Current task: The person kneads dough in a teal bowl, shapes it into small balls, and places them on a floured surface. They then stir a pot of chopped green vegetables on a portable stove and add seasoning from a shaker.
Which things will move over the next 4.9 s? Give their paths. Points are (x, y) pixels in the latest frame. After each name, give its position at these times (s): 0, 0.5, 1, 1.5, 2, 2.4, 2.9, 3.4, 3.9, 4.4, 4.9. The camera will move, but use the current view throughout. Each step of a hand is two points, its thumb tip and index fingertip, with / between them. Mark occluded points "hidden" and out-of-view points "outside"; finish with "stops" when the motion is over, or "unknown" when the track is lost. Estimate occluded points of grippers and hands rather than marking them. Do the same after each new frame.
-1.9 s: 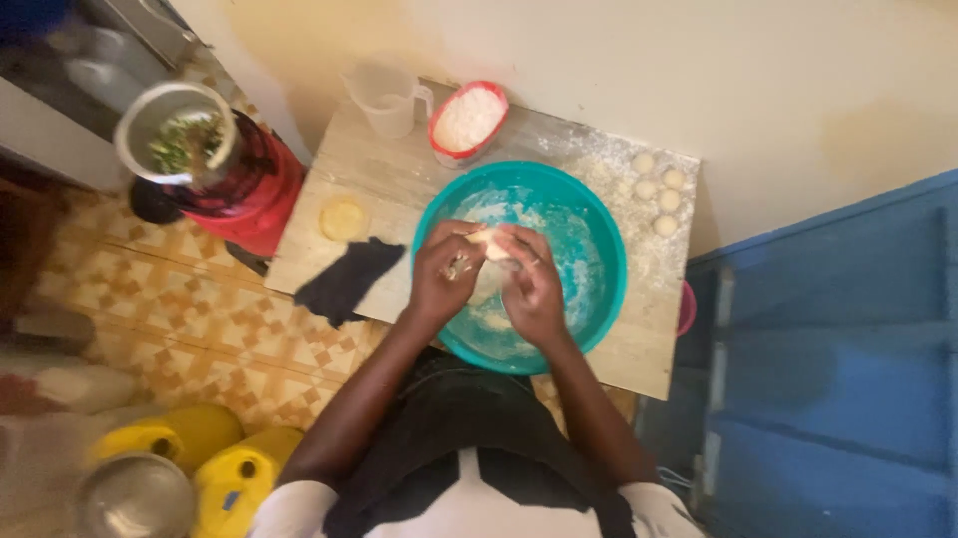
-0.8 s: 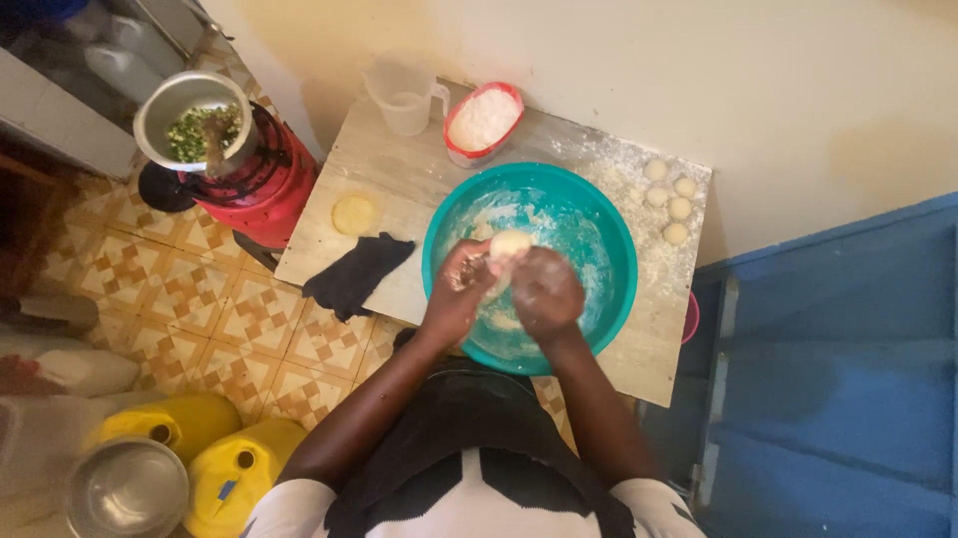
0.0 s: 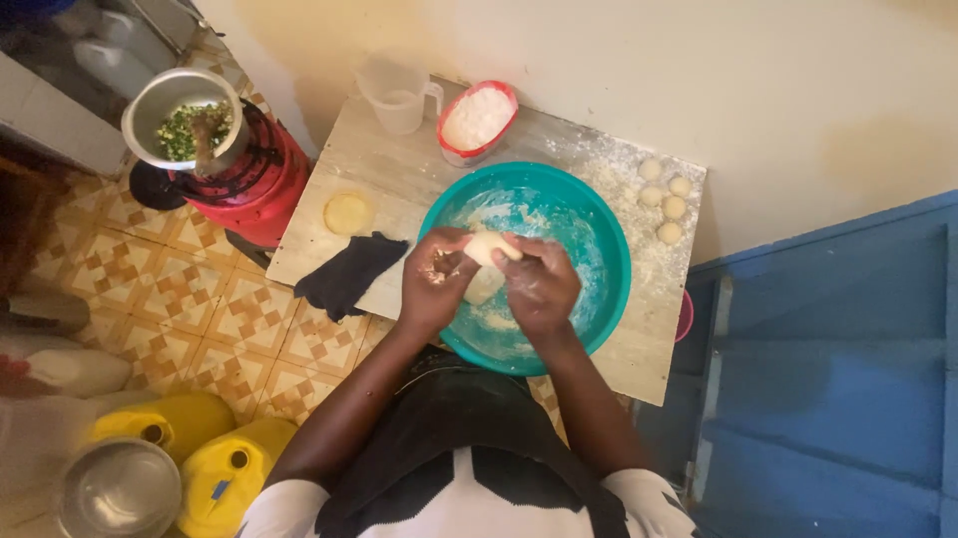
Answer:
small dough ball: (489, 248) (509, 242) (492, 246) (504, 245) (491, 248) (489, 243) (528, 270) (566, 276) (664, 211) (640, 220) (640, 220)
large lump of dough: (484, 284) (484, 284) (484, 284) (484, 284) (484, 284) (484, 284) (484, 284) (484, 284) (484, 284) (484, 284) (453, 269)
left hand: (479, 256)/(464, 235) (490, 268)/(481, 261) (472, 265)/(473, 266) (492, 263)/(471, 209) (496, 254)/(485, 222) (497, 257)/(489, 217) (521, 266)/(514, 207) (547, 245)/(560, 218) (438, 234)/(447, 218) (427, 266)/(401, 244) (415, 275)/(403, 253)
right hand: (497, 255)/(520, 242) (511, 247)/(520, 257) (493, 258)/(504, 258) (522, 252)/(529, 240) (495, 265)/(504, 253) (509, 269)/(540, 213) (539, 257)/(529, 238) (570, 257)/(564, 229) (645, 205)/(664, 204) (512, 241)/(523, 209) (456, 277)/(475, 246)

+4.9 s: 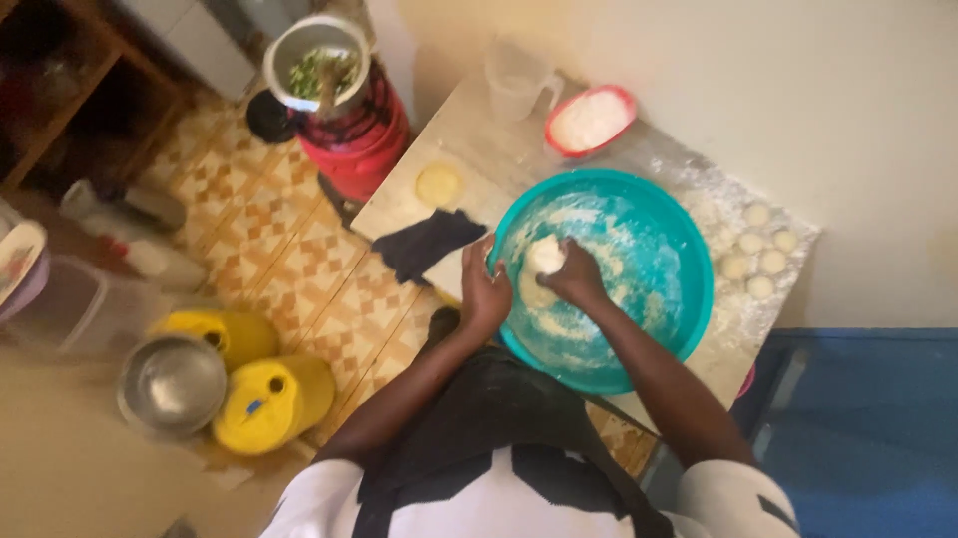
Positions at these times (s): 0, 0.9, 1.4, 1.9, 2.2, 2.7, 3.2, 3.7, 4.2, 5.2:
small dough ball: hidden (582, 268) (577, 280) (559, 256) (583, 284) (635, 307) (666, 297) (616, 289) (643, 289) (644, 265)
large lump of dough: (542, 266) (591, 309) (596, 318) (593, 301) (590, 305) (586, 311) stops
left hand: (501, 262)/(496, 237) (596, 328)/(628, 250) (623, 321)/(618, 289) (590, 277)/(576, 272) (609, 299)/(587, 290) (617, 318)/(633, 243) (640, 278)/(673, 257) (605, 288)/(619, 248) (620, 306)/(645, 277) (641, 256)/(664, 254)
right hand: (535, 274)/(561, 249) (599, 296)/(586, 271) (597, 296)/(582, 282) (620, 307)/(611, 291) (612, 322)/(659, 280) (627, 302)/(638, 292) (653, 322)/(690, 278) (636, 298)/(642, 271) (647, 283)/(656, 285) (639, 276)/(664, 249)

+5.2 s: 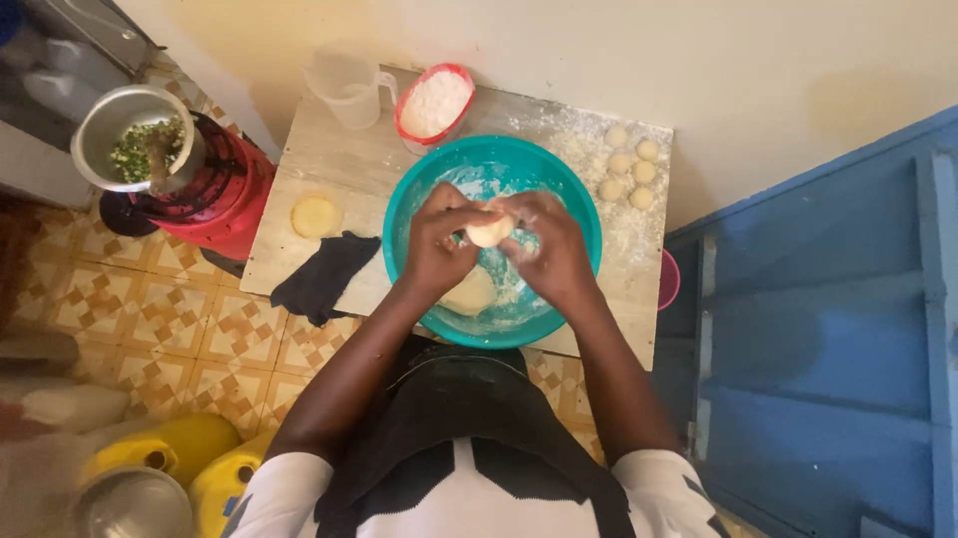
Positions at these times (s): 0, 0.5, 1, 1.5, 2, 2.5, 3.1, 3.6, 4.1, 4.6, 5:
small dough ball: (489, 227) (469, 219) (502, 231) (471, 244) (474, 249) (496, 256) (470, 257) (448, 247) (440, 265) (430, 225) (409, 223)
left hand: (486, 220)/(498, 211) (475, 227)/(469, 210) (492, 255)/(489, 236) (454, 237)/(436, 224) (456, 240)/(460, 233) (482, 281)/(490, 267) (464, 258)/(445, 257) (452, 264)/(448, 274) (486, 282)/(478, 234) (466, 219)/(451, 212) (451, 203)/(438, 216)
right hand: (491, 239)/(500, 206) (504, 240)/(494, 223) (506, 241)/(516, 242) (481, 240)/(491, 220) (494, 252)/(489, 253) (503, 254)/(526, 254) (492, 256)/(506, 256) (465, 280)/(495, 237) (469, 267)/(471, 269) (459, 276)/(481, 243) (484, 263)/(498, 234)

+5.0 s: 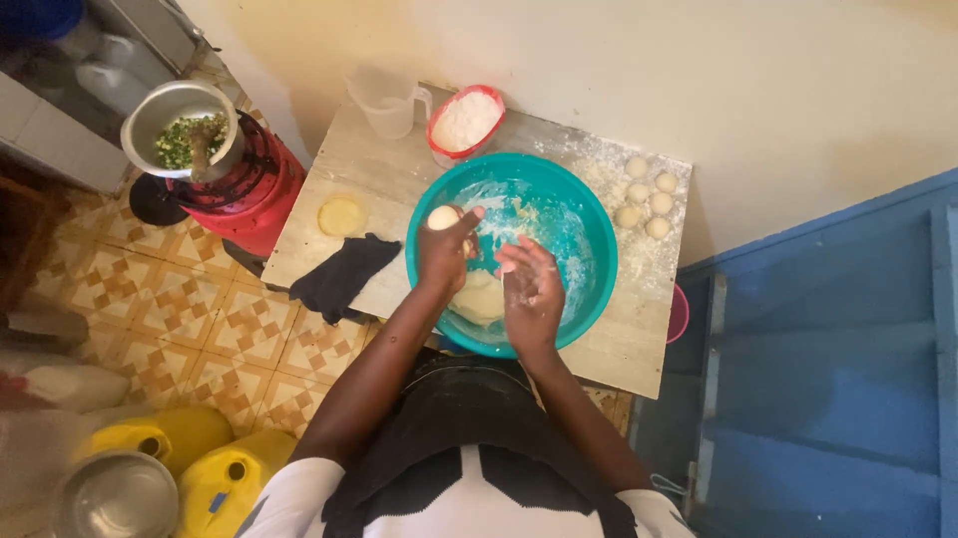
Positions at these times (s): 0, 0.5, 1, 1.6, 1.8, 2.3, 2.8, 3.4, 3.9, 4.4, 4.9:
small dough ball: (443, 218) (453, 230) (494, 260) (676, 298) (723, 315) (694, 284) (625, 150) (609, 158) stops
left hand: (481, 207)/(467, 219) (485, 219)/(477, 239) (510, 244)/(500, 248) (499, 272)/(499, 246) (497, 272)/(501, 252) (488, 248)/(494, 229) (418, 273)/(419, 260) (382, 273)/(393, 214) (414, 265)/(445, 200) (419, 261)/(397, 227) (401, 262)/(391, 241)
right hand: (510, 264)/(525, 238) (538, 250)/(544, 235) (471, 272)/(486, 237) (699, 281)/(683, 276) (767, 306)/(737, 291) (710, 266)/(704, 266) (613, 158)/(624, 143) (488, 233)/(494, 205) (514, 249)/(532, 221) (487, 277)/(488, 237) (460, 310)/(461, 284)

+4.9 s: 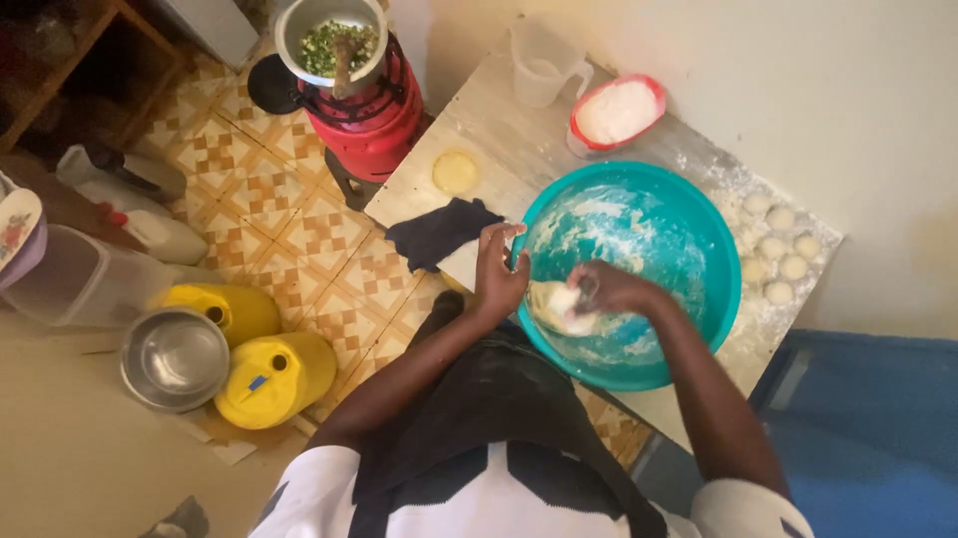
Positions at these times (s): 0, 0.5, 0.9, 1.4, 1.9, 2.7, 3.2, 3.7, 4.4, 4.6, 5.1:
large lump of dough: (563, 306) (587, 288) (612, 274) (596, 265) (580, 278) (577, 271) (569, 276) (599, 280) (576, 294) stops
left hand: (523, 252)/(522, 228) (547, 266)/(537, 237) (612, 303)/(615, 237) (605, 230)/(597, 226) (613, 239)/(608, 240) (605, 230)/(596, 236) (594, 240)/(586, 233) (634, 332)/(609, 250) (612, 333)/(619, 301) (612, 314)/(615, 303) (635, 314)/(637, 284)
right hand: (565, 320)/(570, 291) (603, 271)/(602, 270) (660, 256)/(613, 280) (628, 287)/(638, 270) (612, 289)/(615, 279) (631, 328)/(638, 267) (622, 303)/(636, 254) (561, 313)/(612, 269) (549, 329)/(569, 303) (555, 336)/(573, 301) (581, 313)/(598, 280)

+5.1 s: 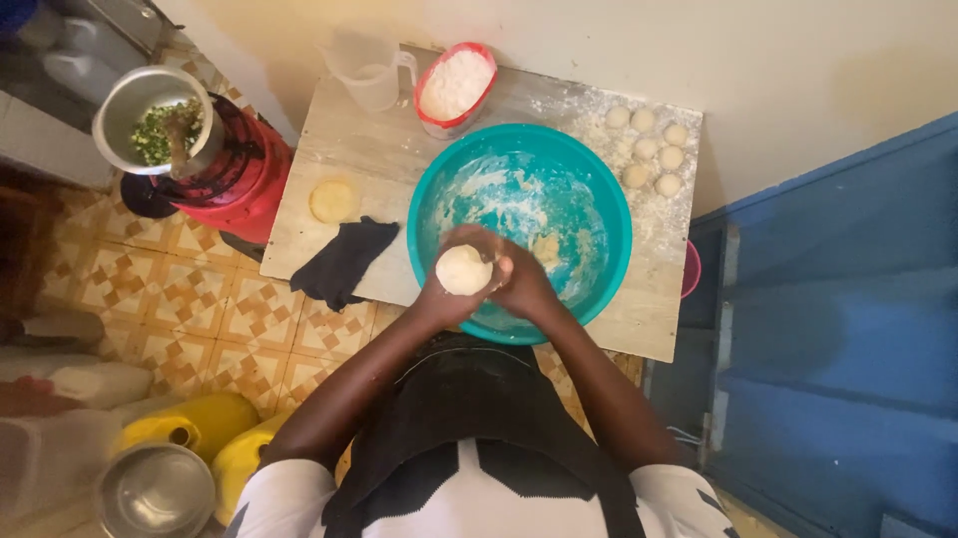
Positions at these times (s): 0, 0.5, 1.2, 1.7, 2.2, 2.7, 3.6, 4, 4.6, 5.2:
large lump of dough: (464, 271) (345, 222) (483, 277) stops
small piece of dough: hidden (513, 225) (543, 178) (512, 213) (488, 223) (496, 224) (433, 234) (395, 282) (393, 256) (458, 244)
left hand: (503, 262)/(494, 235) (405, 176)/(378, 208) (459, 238)/(451, 193) (458, 243)/(461, 223) (476, 229)/(476, 200) (481, 233)/(479, 208) (436, 245)/(428, 224) (395, 283)/(384, 258) (374, 259)/(377, 238) (460, 242)/(455, 230)
right hand: (470, 282)/(477, 245) (506, 255)/(521, 222) (526, 195)/(537, 164) (518, 213)/(515, 198) (500, 228)/(492, 198) (504, 225)/(502, 209) (475, 204)/(466, 183) (447, 91)/(450, 87) (454, 100)/(458, 92) (499, 106)/(496, 92)

